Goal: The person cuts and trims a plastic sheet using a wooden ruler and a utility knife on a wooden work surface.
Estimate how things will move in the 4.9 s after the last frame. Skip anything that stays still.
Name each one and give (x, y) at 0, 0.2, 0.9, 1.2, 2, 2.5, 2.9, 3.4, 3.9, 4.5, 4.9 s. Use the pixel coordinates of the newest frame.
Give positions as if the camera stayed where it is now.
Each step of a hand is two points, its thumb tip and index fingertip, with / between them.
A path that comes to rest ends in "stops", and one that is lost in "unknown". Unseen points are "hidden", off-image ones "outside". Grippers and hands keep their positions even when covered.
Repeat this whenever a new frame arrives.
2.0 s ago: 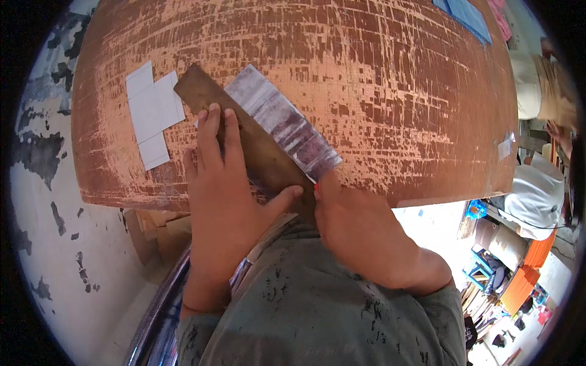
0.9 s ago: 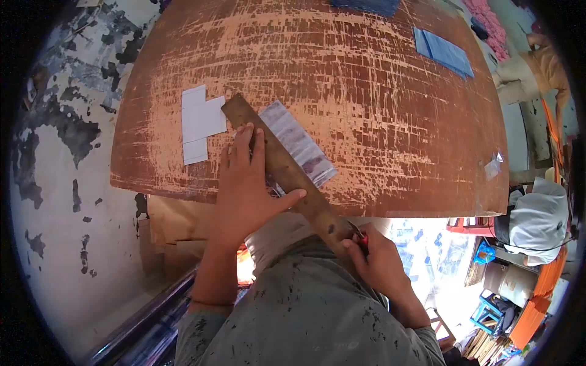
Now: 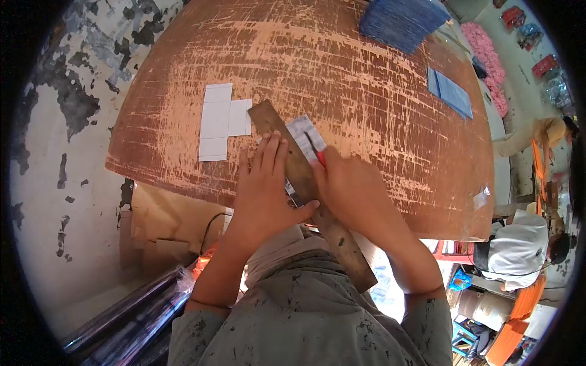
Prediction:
red utility knife: (323, 161) (304, 141) (302, 140) (299, 140) (308, 152) (311, 157) (313, 160) (306, 142) (300, 139) (313, 158) (315, 162)
right hand: (318, 165)/(329, 165) (295, 144)/(312, 147) (295, 144)/(310, 149) (293, 143)/(308, 148) (303, 158)/(318, 160) (305, 165)/(320, 168) (309, 166)/(323, 171) (300, 145)/(315, 152) (294, 144)/(311, 149) (307, 167)/(324, 171) (309, 169)/(327, 173)

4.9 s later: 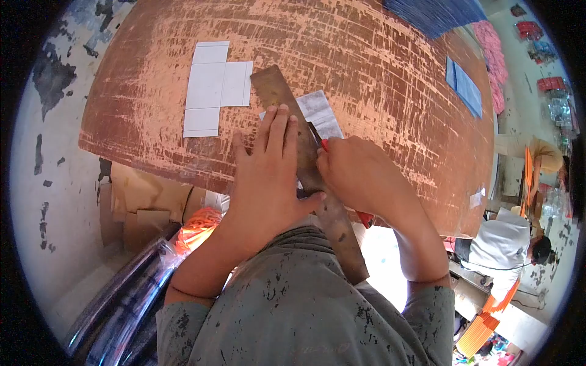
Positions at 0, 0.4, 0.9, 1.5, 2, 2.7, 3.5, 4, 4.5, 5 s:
long brown wooden ruler: (310, 171) (313, 172) (311, 175) (376, 162) (406, 134) (406, 127) (410, 141) stops
red utility knife: (326, 146) (373, 214) (373, 256) (435, 250) (455, 214) (426, 217) (393, 230) stops
shiny translucent plastic sheet: (319, 136) (319, 136) (319, 136) (313, 150) (319, 154) (325, 189) (338, 186) (344, 183) stops
left hand: (316, 192)/(292, 120) (316, 196)/(290, 119) (320, 198)/(300, 124) (310, 193)/(293, 129) (297, 193)/(307, 128) (297, 162)/(317, 145) (302, 219)/(301, 161) (299, 207)/(309, 156) (297, 206)/(305, 154) (295, 204)/(302, 147)
right hand: (320, 156)/(337, 160) (356, 212)/(369, 210) (353, 258)/(364, 257) (423, 240)/(432, 243) (447, 206)/(450, 213) (416, 209)/(422, 201) (377, 233)/(387, 197) (375, 226)/(388, 200) (373, 229)/(387, 206) (378, 234)/(389, 209)

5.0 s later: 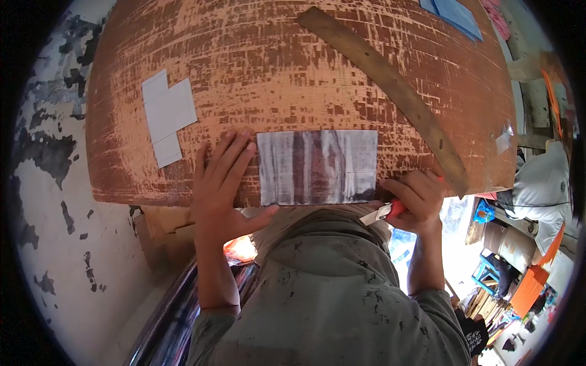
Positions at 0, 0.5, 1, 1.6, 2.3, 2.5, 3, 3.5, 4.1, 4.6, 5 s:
red utility knife: (396, 208) (398, 206) (375, 215) (387, 216) (388, 199) (366, 200) (342, 177) (341, 177) (338, 175) (350, 181) (367, 187)
shiny translucent plastic sheet: (318, 167) (318, 167) (318, 168) (303, 168) (290, 177) (286, 178) (287, 174) stops
left hand: (272, 200)/(251, 143) (273, 203)/(251, 146) (277, 204)/(269, 157) (277, 213)/(250, 179) (308, 192)/(299, 144) (299, 188)/(281, 140) (305, 181)/(290, 123) (304, 182)/(290, 123) (306, 179)/(291, 121) stops
right hand: (382, 211)/(385, 180) (372, 206)/(385, 180) (355, 216)/(354, 174) (376, 218)/(379, 186) (380, 208)/(384, 194) (362, 208)/(367, 194) (345, 188)/(354, 180) (343, 186)/(352, 176) (347, 182)/(351, 172) (360, 187)/(365, 179) (373, 193)/(378, 186)

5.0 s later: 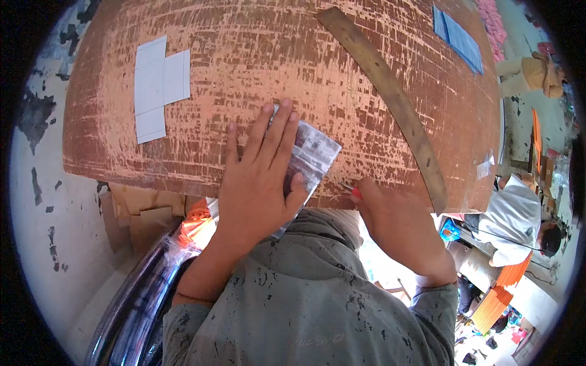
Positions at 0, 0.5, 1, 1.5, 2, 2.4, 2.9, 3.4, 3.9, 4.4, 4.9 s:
red utility knife: (356, 194) (333, 179) (332, 178) (328, 176) (347, 188) (333, 181) (333, 180) (334, 180) (331, 179) (333, 180) (369, 194)
right hand: (362, 200)/(367, 195) (332, 187)/(344, 180) (332, 186)/(343, 180) (338, 186)/(342, 178) (348, 193)/(361, 192) (333, 187)/(344, 182) (332, 186)/(343, 182) (332, 184)/(343, 180) (331, 184)/(341, 178) (335, 186)/(347, 182) (365, 202)/(377, 197)

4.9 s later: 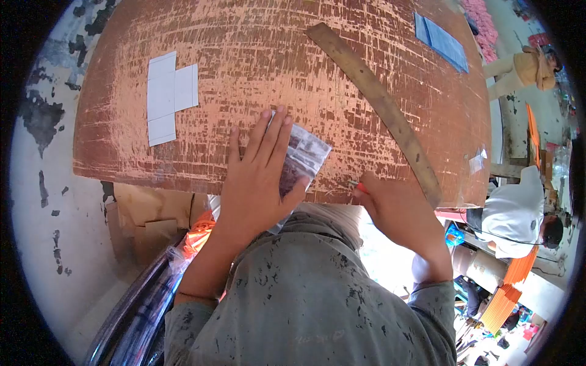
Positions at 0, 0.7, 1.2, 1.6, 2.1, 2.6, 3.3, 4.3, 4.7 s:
red utility knife: (361, 188) (387, 187) (386, 190) (368, 197) (321, 184) (320, 184) (318, 184) (338, 194) (350, 194)
shiny translucent plastic sheet: (274, 171) (278, 166) (282, 162) (267, 157) stops
left hand: (298, 178)/(284, 119) (279, 210)/(305, 173) (295, 152)/(291, 105) (295, 135)/(287, 87) (294, 131)/(284, 85) unknown
right hand: (357, 195)/(369, 190) (378, 188)/(383, 187) (374, 190)/(384, 193) (359, 198)/(370, 197) (321, 190)/(330, 184) (321, 191)/(329, 182) (317, 190)/(324, 180) (345, 199)/(351, 193) (346, 198)/(358, 194)

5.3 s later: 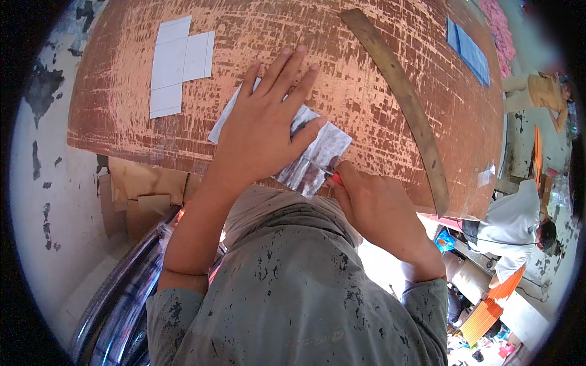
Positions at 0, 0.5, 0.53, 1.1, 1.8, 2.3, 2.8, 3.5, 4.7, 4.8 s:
red utility knife: (337, 178) (333, 179) (333, 179) (352, 191) (358, 198) (365, 200) (339, 182) (334, 179) (346, 187) (348, 187)
shiny translucent plastic sheet: (281, 139) (282, 139) (282, 138) (284, 140) (288, 148) (277, 143) (276, 140) hidden (260, 131) (261, 130)
right hand: (336, 186)/(347, 180) (333, 187)/(344, 181) (333, 187)/(345, 180) (354, 195)/(364, 192) (356, 204)/(368, 200) (364, 205)/(377, 199) (332, 189)/(346, 182) (327, 184)/(342, 179) (344, 194)/(358, 189) (344, 193)/(359, 189)

